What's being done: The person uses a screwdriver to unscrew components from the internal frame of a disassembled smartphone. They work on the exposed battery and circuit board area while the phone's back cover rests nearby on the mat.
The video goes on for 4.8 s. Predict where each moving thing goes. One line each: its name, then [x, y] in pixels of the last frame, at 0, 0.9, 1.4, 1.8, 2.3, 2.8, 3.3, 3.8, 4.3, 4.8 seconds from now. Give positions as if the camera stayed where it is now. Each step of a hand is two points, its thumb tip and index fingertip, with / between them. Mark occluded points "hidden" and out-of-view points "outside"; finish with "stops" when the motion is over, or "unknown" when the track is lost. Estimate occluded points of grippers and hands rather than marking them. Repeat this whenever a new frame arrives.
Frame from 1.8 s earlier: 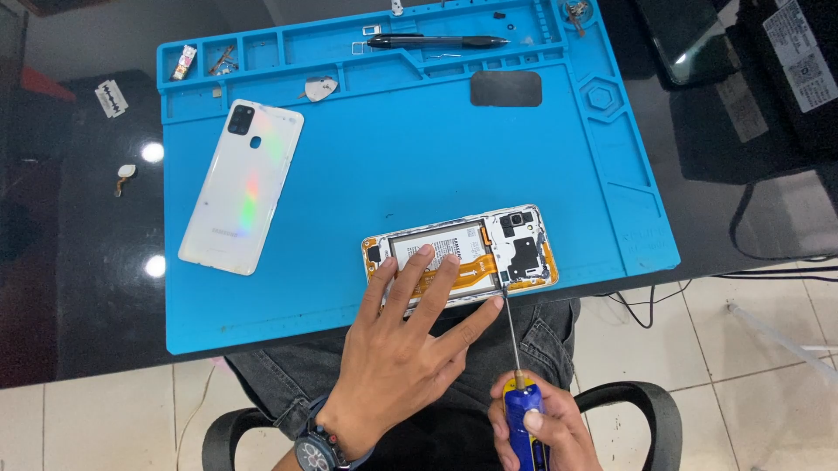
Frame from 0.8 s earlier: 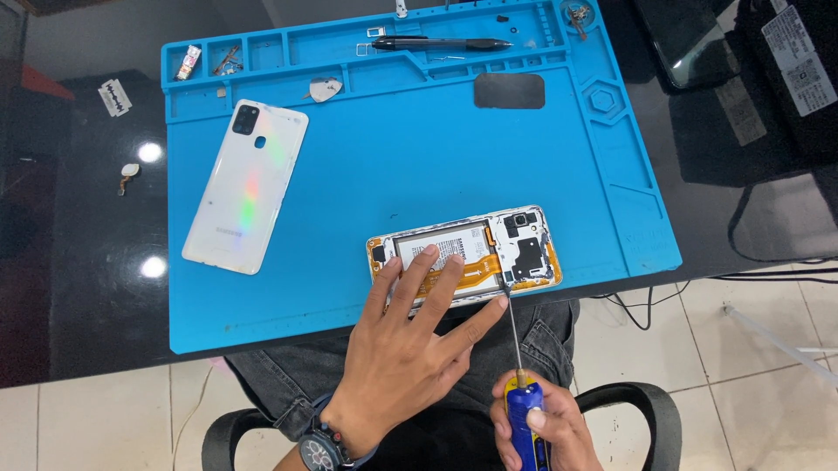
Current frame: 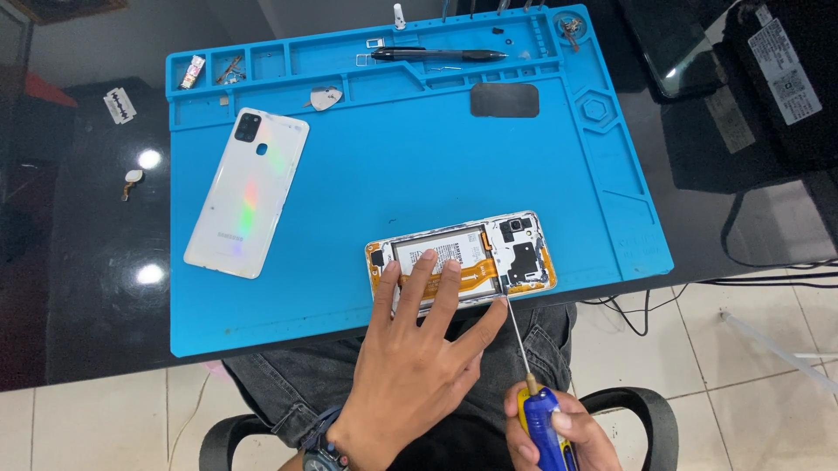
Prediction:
blue and yellow electric screwdriver: [537, 396] [543, 392] [548, 394] [539, 397] [541, 394] [525, 396] [513, 394] [534, 394] [539, 399] [548, 399]
left hand: [476, 342]/[499, 301] [480, 339]/[511, 292] [478, 336]/[511, 293] [482, 337]/[512, 292] [481, 338]/[510, 292] [480, 338]/[512, 293] [483, 333]/[510, 289] stops
right hand: [552, 412]/[510, 413] [557, 405]/[516, 407] [551, 410]/[516, 391] [550, 408]/[512, 406] [547, 408]/[512, 395] [530, 409]/[495, 397] [505, 407]/[485, 386] [542, 408]/[505, 400] [552, 411]/[510, 409] [556, 414]/[518, 404]

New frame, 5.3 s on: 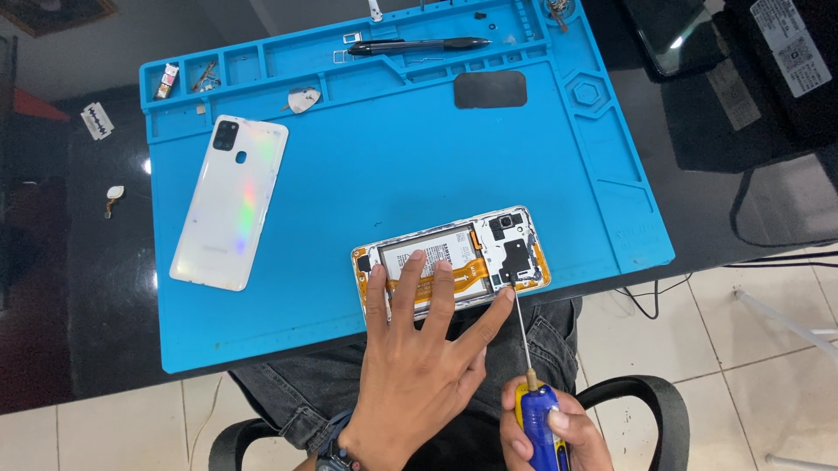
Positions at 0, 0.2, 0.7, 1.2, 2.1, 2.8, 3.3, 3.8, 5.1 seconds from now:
blue and yellow electric screwdriver: [537, 395] [537, 397] [538, 394] [547, 395] [546, 396] [548, 397] [562, 401] [545, 394] [560, 396]
left hand: [476, 337]/[508, 289] [474, 339]/[508, 291] [475, 337]/[508, 289] [480, 337]/[514, 286] [488, 337]/[516, 287] [488, 336]/[520, 287] stops
right hand: [546, 408]/[505, 403] [540, 416]/[506, 398] [547, 408]/[507, 399] [562, 406]/[520, 406] [561, 410]/[518, 407] [563, 409]/[521, 409] [569, 418]/[529, 408] [556, 409]/[514, 402] [572, 411]/[531, 403]

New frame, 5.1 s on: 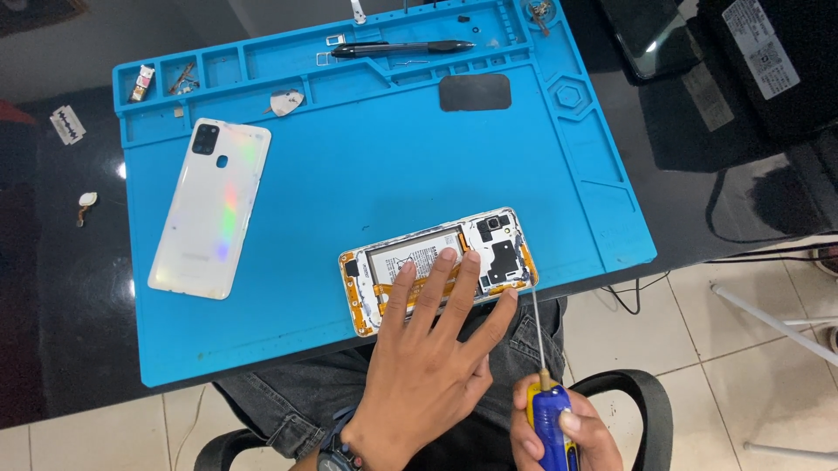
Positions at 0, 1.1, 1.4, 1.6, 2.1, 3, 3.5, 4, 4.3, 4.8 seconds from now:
blue and yellow electric screwdriver: [549, 395] [570, 378] [540, 391] [541, 392] [539, 392] [535, 394] [535, 389] [528, 388] [531, 386] [535, 381]
right hand: [560, 410]/[520, 403] [581, 391]/[542, 382] [549, 403]/[512, 402] [552, 404]/[512, 402] [549, 405]/[511, 400] [541, 406]/[508, 397] [543, 403]/[508, 393] [526, 402]/[499, 387] [531, 397]/[503, 384] [533, 394]/[507, 377]

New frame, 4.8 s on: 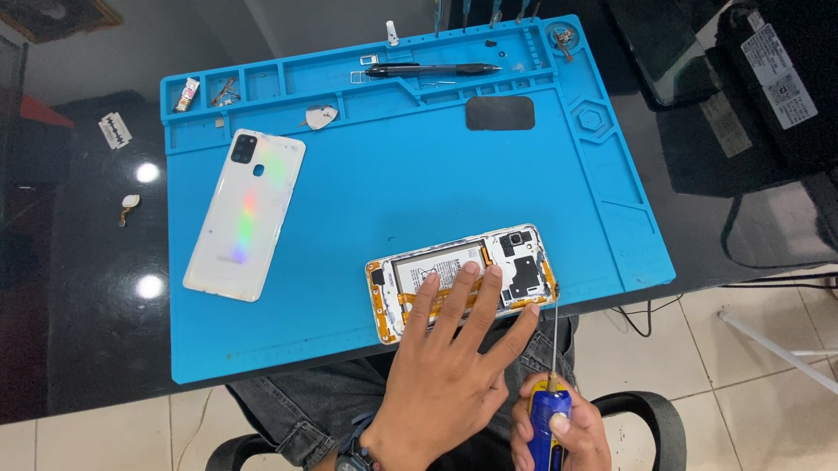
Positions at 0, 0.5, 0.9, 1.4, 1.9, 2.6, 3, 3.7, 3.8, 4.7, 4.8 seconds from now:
blue and yellow electric screwdriver: [550, 396] [566, 407] [596, 390] [575, 402] [580, 403] [571, 399] [606, 397] [576, 407] [568, 412] stops
opened smartphone with exposed battery: [461, 283] [461, 283] [461, 283] [461, 283] [461, 283] [461, 283] [461, 283] [445, 285] stops
left hand: [494, 364]/[532, 309] [493, 363]/[533, 309] [494, 364]/[536, 308] [496, 356]/[544, 303] [501, 356]/[552, 303] [499, 350]/[550, 302] [503, 349]/[553, 300] [523, 326]/[508, 250] [519, 327]/[509, 255] [485, 314]/[522, 301] [494, 316]/[520, 301]
right hand: [548, 409]/[521, 391] [575, 421]/[536, 410] [614, 401]/[573, 393] [589, 410]/[548, 414] [585, 418]/[549, 403] [581, 411]/[543, 407] [610, 414]/[571, 394] [594, 420]/[549, 425] [585, 421]/[542, 430] [583, 418]/[540, 426] [572, 418]/[534, 421]

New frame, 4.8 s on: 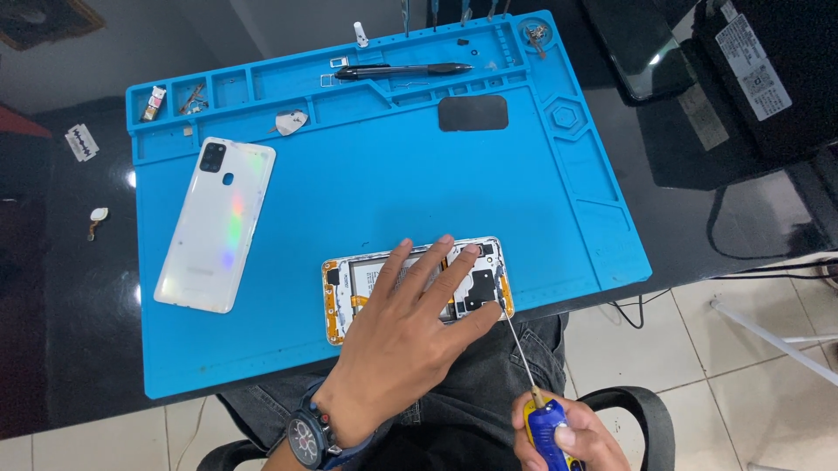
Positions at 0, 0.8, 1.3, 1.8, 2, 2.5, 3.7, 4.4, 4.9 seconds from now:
blue and yellow electric screwdriver: [545, 411] [618, 417] [550, 410] [546, 416] [560, 411] [541, 413] [561, 415] [575, 403] [570, 414]
left hand: [469, 322]/[494, 307] [466, 313]/[490, 308] [466, 316]/[495, 307] [468, 317]/[493, 306] [471, 317]/[496, 307] [476, 321]/[495, 307] [481, 321]/[490, 304] [491, 321]/[505, 308] [500, 298]/[494, 309]
right hand: [553, 421]/[517, 423] [625, 440]/[581, 424] [564, 422]/[523, 424] [560, 429]/[520, 428] [567, 433]/[531, 416] [556, 426]/[515, 426] [576, 435]/[531, 429] [589, 417]/[549, 411] [588, 432]/[540, 426]

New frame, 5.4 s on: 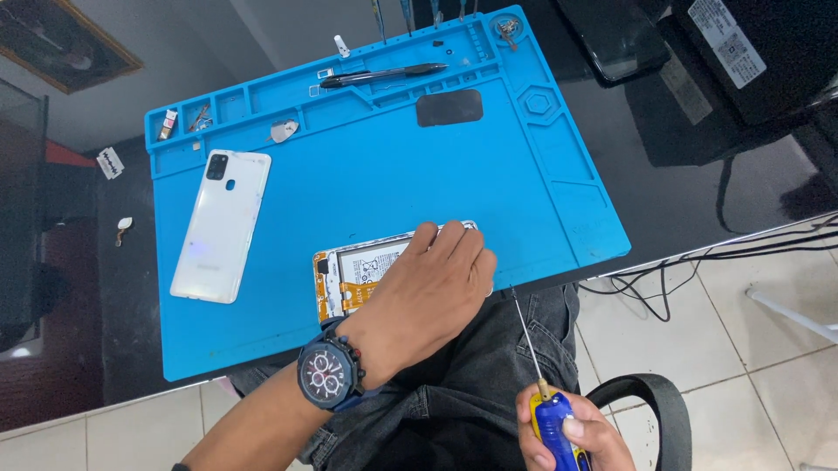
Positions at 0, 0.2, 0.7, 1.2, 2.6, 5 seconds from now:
blue and yellow electric screwdriver: [550, 403] [549, 407] [545, 400] [551, 402] [523, 386] hidden
opened smartphone with exposed battery: [403, 275] [403, 275] [403, 275] [403, 275] [403, 275] [378, 232]
left hand: [483, 271]/[469, 279] [483, 258]/[468, 267] [492, 273]/[478, 300] [485, 304]/[481, 269] [472, 344]/[479, 301] [380, 234]/[428, 233]
right hand: [566, 422]/[523, 419] [566, 424]/[523, 421] [560, 418]/[519, 414] [568, 421]/[524, 419] [535, 392]/[498, 404] unknown

